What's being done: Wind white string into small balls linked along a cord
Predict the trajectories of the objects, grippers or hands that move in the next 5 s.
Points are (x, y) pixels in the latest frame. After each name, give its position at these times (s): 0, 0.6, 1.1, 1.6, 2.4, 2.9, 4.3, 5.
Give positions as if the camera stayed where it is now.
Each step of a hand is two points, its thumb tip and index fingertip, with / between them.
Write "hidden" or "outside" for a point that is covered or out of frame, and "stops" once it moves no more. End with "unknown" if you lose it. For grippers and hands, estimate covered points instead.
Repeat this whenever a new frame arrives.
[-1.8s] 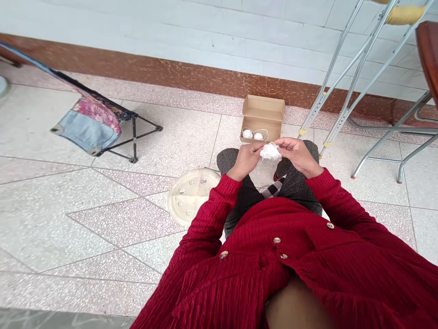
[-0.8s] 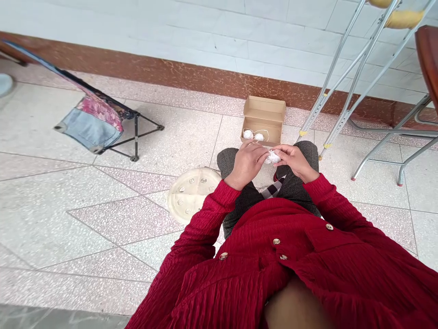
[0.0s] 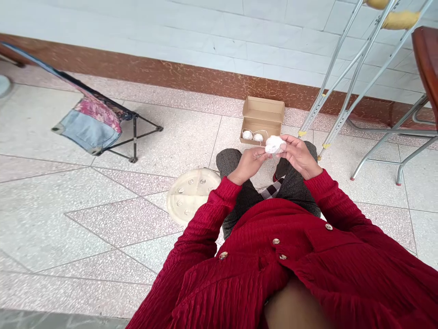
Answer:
white string ball: (274, 144) (271, 162) (276, 156) (276, 135) (279, 136) (272, 167) (268, 169) (272, 157)
left hand: (271, 153)/(272, 158) (267, 151)/(268, 155) (271, 159)/(270, 164) (273, 162)/(272, 171) (272, 162)/(270, 171) (269, 155)/(267, 162) (268, 152)/(265, 158) (268, 160)/(265, 167)
right hand: (279, 146)/(276, 139) (275, 164)/(271, 156) (275, 160)/(275, 152) (278, 139)/(280, 133) (283, 139)/(282, 137) (277, 168)/(274, 161) (273, 172)/(272, 163) (271, 162)/(269, 153)

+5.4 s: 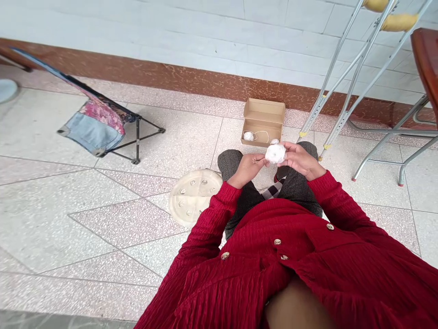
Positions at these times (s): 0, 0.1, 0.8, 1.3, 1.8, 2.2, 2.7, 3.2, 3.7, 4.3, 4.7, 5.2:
white string ball: (275, 154) (280, 140) (280, 145) (272, 169) (277, 140) (268, 167) (276, 148) (279, 149) (270, 173) (276, 156) (276, 162) (274, 157)
right hand: (281, 155)/(277, 147) (284, 144)/(283, 137) (285, 147)/(283, 143) (277, 170)/(272, 163) (279, 147)/(281, 138) (273, 172)/(270, 162) (277, 154)/(280, 146) (283, 153)/(282, 145) (276, 176)/(274, 167) (277, 163)/(277, 154) (282, 166)/(275, 154) (275, 163)/(273, 152)

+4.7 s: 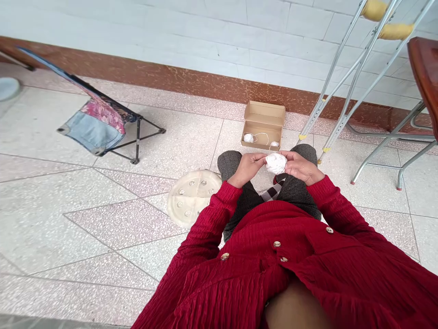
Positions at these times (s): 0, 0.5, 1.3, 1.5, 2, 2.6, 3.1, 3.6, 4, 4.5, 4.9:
white string ball: (276, 164) (274, 158) (276, 158) (269, 172) (279, 151) (280, 143) (287, 136) (293, 132) (274, 142) (277, 142) (280, 136)
left hand: (270, 157)/(269, 166) (271, 162)/(269, 169) (270, 165)/(267, 173) (267, 159)/(267, 164) (269, 164)/(267, 172) (271, 161)/(268, 172) (269, 158)/(270, 165) (267, 159)/(269, 164) (273, 148)/(274, 137) (272, 154)/(271, 164) (271, 162)/(268, 173)
right hand: (282, 167)/(275, 156) (275, 165)/(273, 154) (276, 166)/(278, 154) (274, 176)/(270, 164) (277, 158)/(280, 147) (281, 151)/(280, 137) (290, 139)/(286, 134) (293, 137)/(288, 127) (275, 148)/(277, 137) (280, 146)/(280, 138) (282, 142)/(284, 133)

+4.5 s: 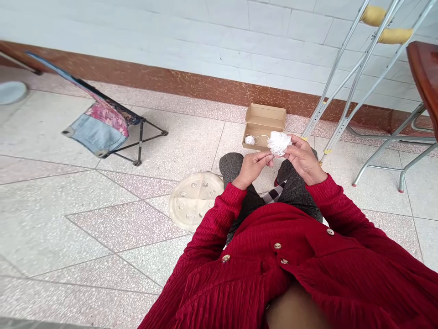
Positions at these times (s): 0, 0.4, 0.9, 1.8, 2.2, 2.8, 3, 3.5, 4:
white string ball: (279, 143) (282, 138) (292, 126) (283, 132) (288, 128) (288, 123) (281, 128) (310, 112) (288, 129)
left hand: (274, 156)/(273, 166) (272, 164)/(270, 175) (267, 167)/(268, 176) (284, 142)/(284, 141) (277, 147)/(278, 157) (268, 151)/(269, 161) (270, 147)/(273, 154) (254, 156)/(257, 157) (290, 139)/(290, 141)
right hand: (282, 148)/(282, 140) (283, 143)/(286, 135) (295, 131)/(298, 129) (286, 138)/(286, 130) (290, 134)/(291, 126) (291, 127)/(290, 123) (288, 131)/(285, 126) (313, 114)/(312, 111) (290, 134)/(291, 125)

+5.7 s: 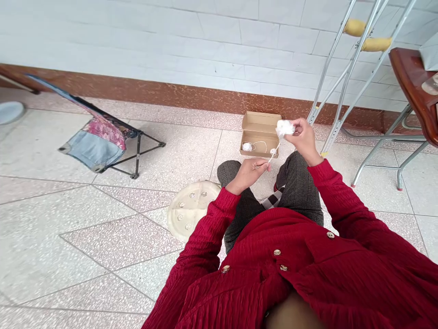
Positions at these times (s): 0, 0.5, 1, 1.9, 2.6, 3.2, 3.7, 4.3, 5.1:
white string ball: (285, 128) (274, 165) (282, 137) (279, 137) (280, 145) (273, 170) (278, 161) stops
left hand: (270, 163)/(271, 171) (266, 155)/(268, 160) (273, 165)/(274, 172) (274, 166)/(275, 171) (273, 166)/(273, 171) (271, 166)/(270, 170) (271, 161)/(273, 164) (273, 166)/(272, 171) (271, 166)/(270, 171)
right hand: (283, 139)/(288, 129) (278, 171)/(274, 159) (282, 146)/(286, 136) (279, 146)/(279, 134) (282, 151)/(281, 136) (275, 176)/(270, 167) (282, 166)/(277, 156) (277, 169)/(276, 158) (278, 167)/(277, 157)

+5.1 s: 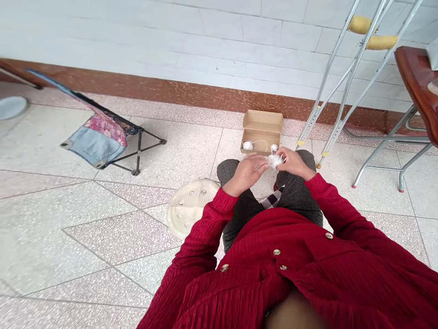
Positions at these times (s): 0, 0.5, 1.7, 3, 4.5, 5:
white string ball: (275, 161) (284, 143) (285, 139) (275, 175) (284, 139) (269, 179)
left hand: (270, 166)/(269, 171) (272, 167)/(273, 174) (272, 176)/(269, 185) (269, 164)/(269, 171) (272, 173)/(271, 181) (268, 167)/(267, 173)
right hand: (277, 167)/(277, 157) (287, 148)/(286, 137) (282, 149)/(285, 136) (279, 181)/(274, 169) (284, 145)/(286, 136) (272, 185)/(268, 174)

